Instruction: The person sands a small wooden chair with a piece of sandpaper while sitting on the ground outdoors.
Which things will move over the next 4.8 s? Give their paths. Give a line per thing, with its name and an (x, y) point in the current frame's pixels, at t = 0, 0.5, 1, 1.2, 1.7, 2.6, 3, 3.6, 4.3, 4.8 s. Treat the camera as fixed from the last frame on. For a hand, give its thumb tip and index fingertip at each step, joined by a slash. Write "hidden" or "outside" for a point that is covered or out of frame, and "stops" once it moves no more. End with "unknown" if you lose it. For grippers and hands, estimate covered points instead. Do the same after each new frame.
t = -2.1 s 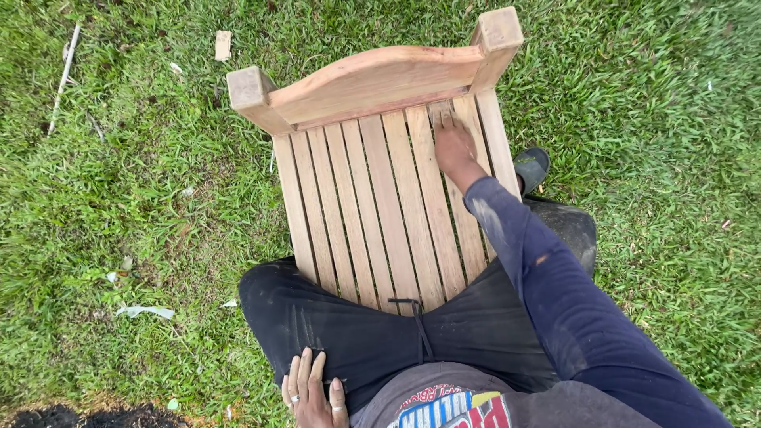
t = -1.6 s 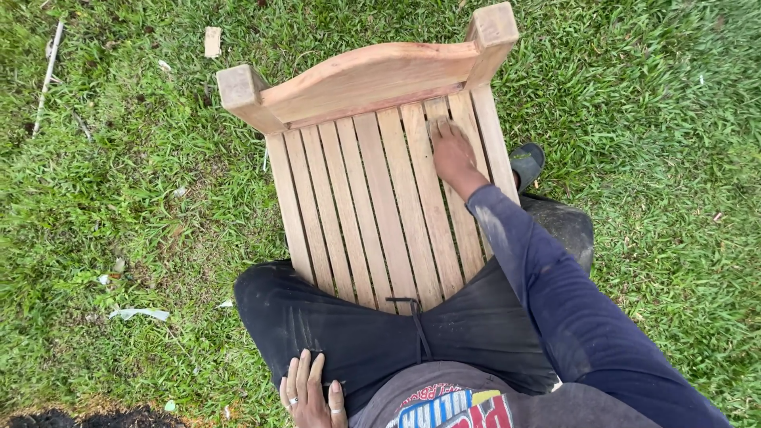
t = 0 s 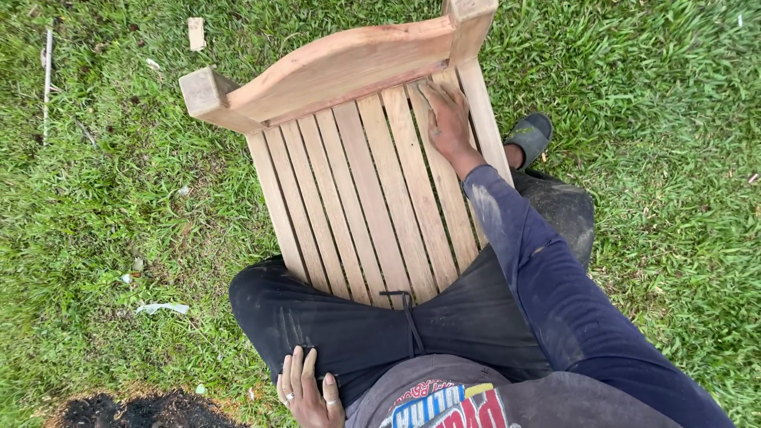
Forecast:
small folded piece of sandpaper: (428, 93) (435, 111) (426, 97) (425, 89) (424, 92) (423, 93) (422, 95) (428, 91) (429, 94) (427, 133)
right hand: (433, 112)/(422, 83) (440, 125)/(429, 99) (437, 116)/(430, 94) (436, 108)/(429, 80) (434, 113)/(430, 81) (430, 113)/(427, 87) (431, 113)/(428, 87) (435, 108)/(428, 79) (437, 114)/(431, 80) (435, 153)/(429, 122)

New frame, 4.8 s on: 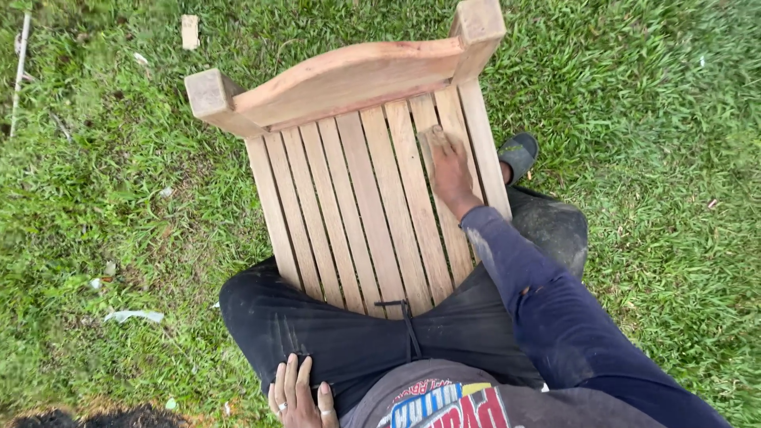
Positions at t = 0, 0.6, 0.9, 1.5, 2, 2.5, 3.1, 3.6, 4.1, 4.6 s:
small folded piece of sandpaper: (429, 143) (437, 161) (430, 136) (442, 184) (449, 206) (440, 181) (437, 163) (450, 178) (461, 213) (457, 204)
right hand: (436, 163)/(431, 132) (446, 182)/(436, 152) (440, 154)/(430, 127) (449, 202)/(442, 175) (456, 227)/(449, 200) (447, 203)/(440, 174) (441, 180)/(435, 156) (453, 197)/(448, 170) (462, 232)/(463, 216) (458, 220)/(458, 195)

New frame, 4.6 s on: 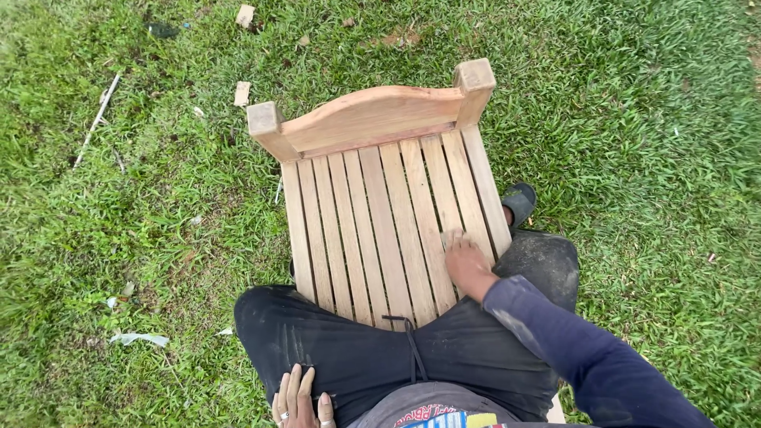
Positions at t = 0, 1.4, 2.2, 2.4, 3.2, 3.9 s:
small folded piece of sandpaper: (453, 239) (448, 233) (449, 214) (449, 219) (443, 201) (436, 185)
right hand: (454, 254)/(453, 232) (451, 253)/(447, 229) (447, 233)/(445, 209) (446, 232)/(447, 210) (444, 216)/(439, 194) (437, 199)/(432, 178)

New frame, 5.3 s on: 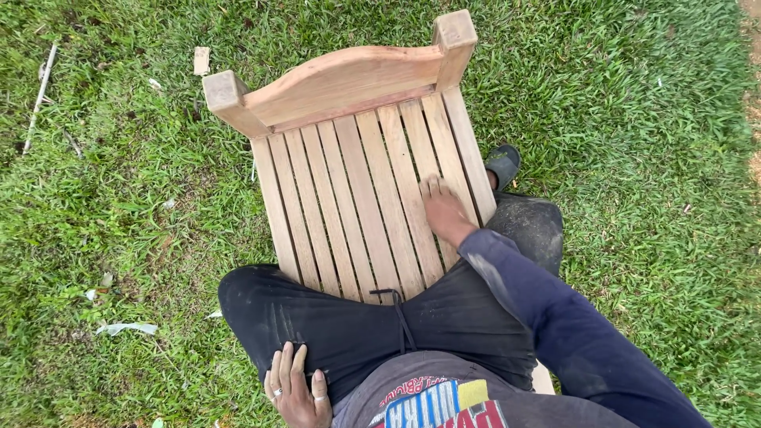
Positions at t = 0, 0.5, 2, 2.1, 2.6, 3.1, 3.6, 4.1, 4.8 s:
small folded piece of sandpaper: (430, 185) (437, 204) (443, 138) (447, 154) (435, 105) (437, 121) (440, 131) (440, 122) (437, 119)
right hand: (435, 203)/(425, 179) (437, 221)/(431, 199) (442, 151)/(440, 130) (445, 170)/(444, 148) (432, 123)/(431, 110) (437, 137)/(435, 115) (440, 146)/(436, 122) (440, 143)/(436, 118) (437, 137)/(433, 113)

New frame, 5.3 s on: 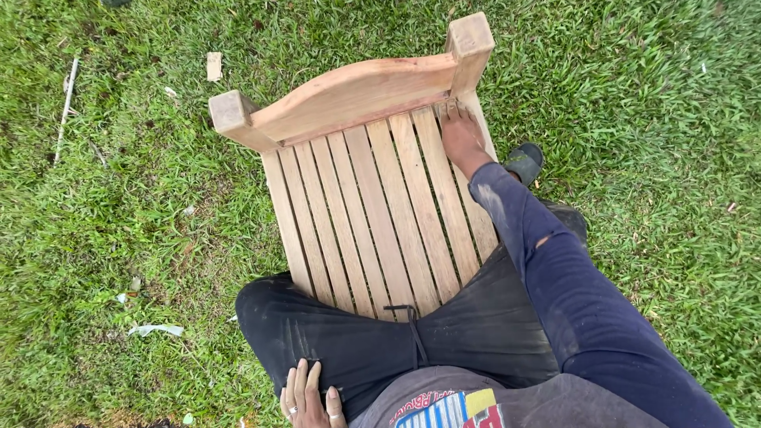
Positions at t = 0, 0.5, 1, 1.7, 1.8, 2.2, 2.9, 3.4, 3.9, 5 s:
small folded piece of sandpaper: (447, 108) (447, 109) (449, 117) (448, 109) (448, 110) (446, 112) (448, 107) (447, 113) (450, 121) (462, 147)
right hand: (449, 126)/(444, 108) (451, 129)/(446, 109) (450, 136)/(447, 118) (447, 123)/(445, 110) (448, 130)/(447, 120) (447, 130)/(444, 115) (448, 126)/(446, 113) (449, 128)/(447, 111) (452, 139)/(448, 117) (464, 167)/(459, 140)

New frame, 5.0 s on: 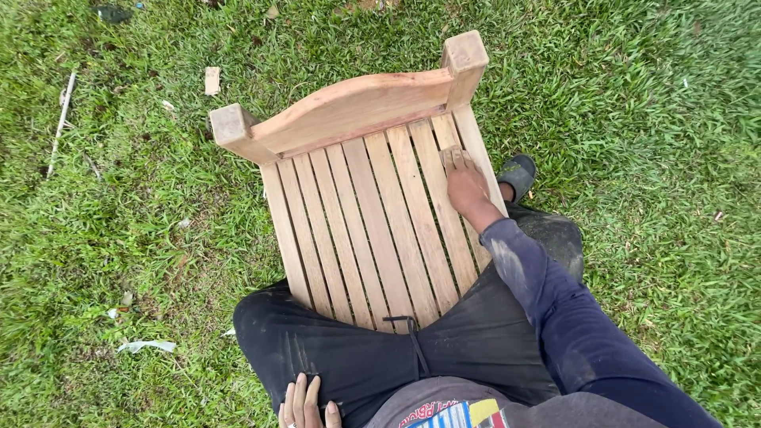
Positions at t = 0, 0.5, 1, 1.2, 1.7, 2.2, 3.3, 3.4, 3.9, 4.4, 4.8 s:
small folded piece of sandpaper: (452, 156) (446, 140) (457, 179) (453, 164) (464, 207) (460, 181) (445, 141) (455, 169) (450, 163) (447, 141) (462, 194)
right hand: (454, 175)/(449, 149) (449, 157)/(443, 136) (465, 201)/(454, 172) (457, 179)/(451, 157) (465, 225)/(462, 203) (462, 196)/(457, 174) (449, 158)/(441, 138) (458, 185)/(452, 165) (455, 180)/(447, 158) (447, 155)/(444, 142) (463, 213)/(459, 189)

